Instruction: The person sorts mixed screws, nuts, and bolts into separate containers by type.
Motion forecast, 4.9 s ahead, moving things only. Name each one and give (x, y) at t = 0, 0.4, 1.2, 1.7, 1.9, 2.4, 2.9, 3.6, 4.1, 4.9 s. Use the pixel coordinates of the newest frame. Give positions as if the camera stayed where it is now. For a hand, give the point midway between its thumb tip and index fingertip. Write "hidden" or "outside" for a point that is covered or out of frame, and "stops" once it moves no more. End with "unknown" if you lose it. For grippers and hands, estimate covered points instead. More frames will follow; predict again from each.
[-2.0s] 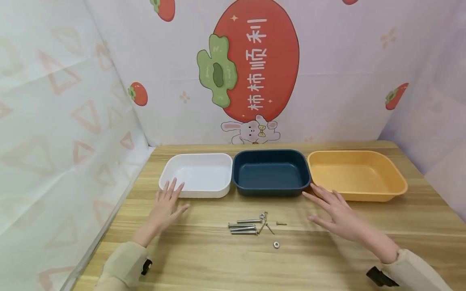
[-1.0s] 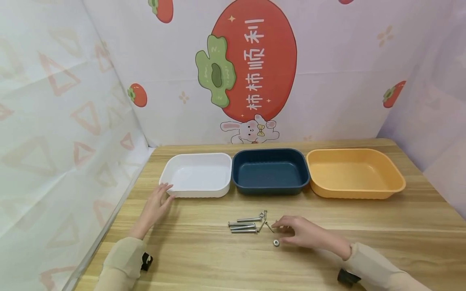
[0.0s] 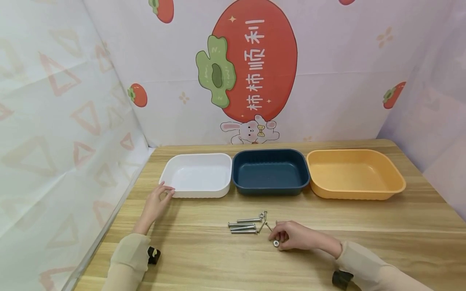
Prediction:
silver hex nut: (276, 243) (276, 243) (271, 236) (260, 220) (254, 215) (244, 205) (234, 194) (224, 187) (221, 184) (216, 189)
right hand: (275, 248) (275, 248) (272, 239) (259, 223) (254, 217) (243, 206) (233, 195) (223, 188) (219, 186) (229, 190)

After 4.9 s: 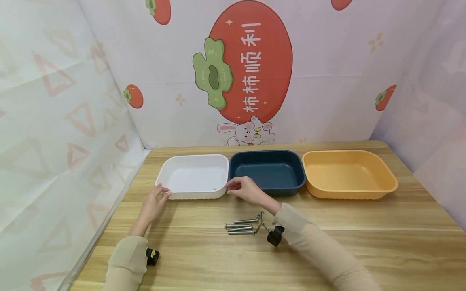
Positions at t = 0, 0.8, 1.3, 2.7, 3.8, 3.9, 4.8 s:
silver hex nut: (258, 216) (258, 216) (258, 216) (258, 216) (254, 210) (253, 210) (242, 202)
right hand: (227, 191) (245, 206) (254, 211) (259, 218) (254, 212) (253, 212) (241, 204)

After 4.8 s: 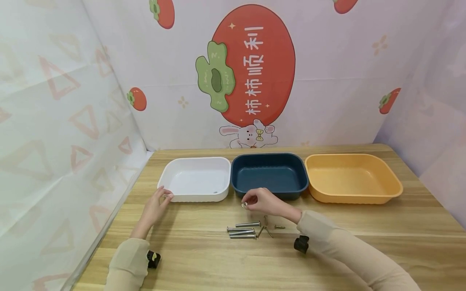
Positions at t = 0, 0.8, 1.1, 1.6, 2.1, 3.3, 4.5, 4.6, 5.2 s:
silver hex nut: (244, 205) (233, 197) (230, 194) (225, 190) (221, 187) (212, 190) stops
left hand: (171, 196) (171, 196) (171, 196) (171, 196) (171, 196) (172, 195) (214, 189) (218, 190) (234, 191)
right hand: (243, 207) (233, 198) (229, 195) (224, 191) (219, 188) (227, 189) (254, 215) (255, 217) (256, 223)

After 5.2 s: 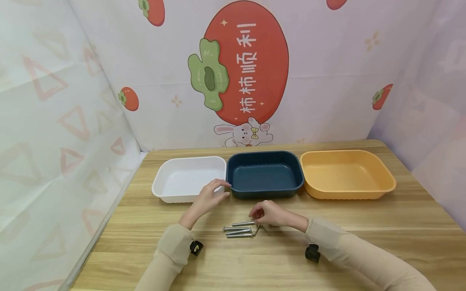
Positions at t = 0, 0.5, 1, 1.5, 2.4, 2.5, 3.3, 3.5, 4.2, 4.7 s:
long silver bolt: (245, 224) (245, 224) (244, 223) (245, 223) (253, 206) (253, 205) (263, 189) (264, 187) (267, 181) (267, 179)
right hand: (253, 222) (253, 223) (252, 224) (251, 223) (259, 208) (260, 207) (269, 191) (271, 189) (275, 182) (273, 180)

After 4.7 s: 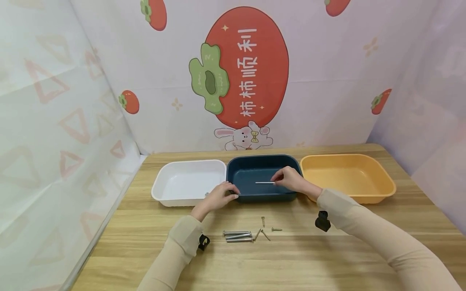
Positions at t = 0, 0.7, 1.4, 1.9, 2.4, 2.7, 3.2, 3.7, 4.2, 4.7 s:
right hand: (274, 183) (267, 188) (260, 202) (255, 214) (248, 222) (244, 226) (240, 229) stops

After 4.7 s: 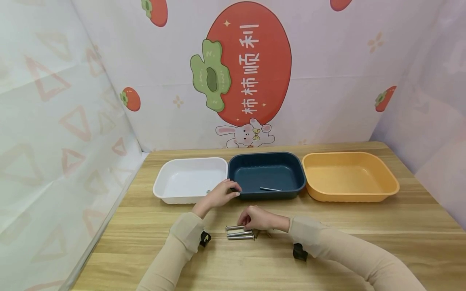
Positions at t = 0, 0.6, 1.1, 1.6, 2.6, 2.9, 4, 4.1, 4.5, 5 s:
long silver bolt: (238, 227) (240, 222) (249, 213) (260, 202) (271, 185) (273, 183) (279, 177) stops
right hand: (241, 229) (245, 224) (254, 215) (265, 205) (277, 188) (280, 186) (276, 183) (275, 185) (271, 190) (262, 203)

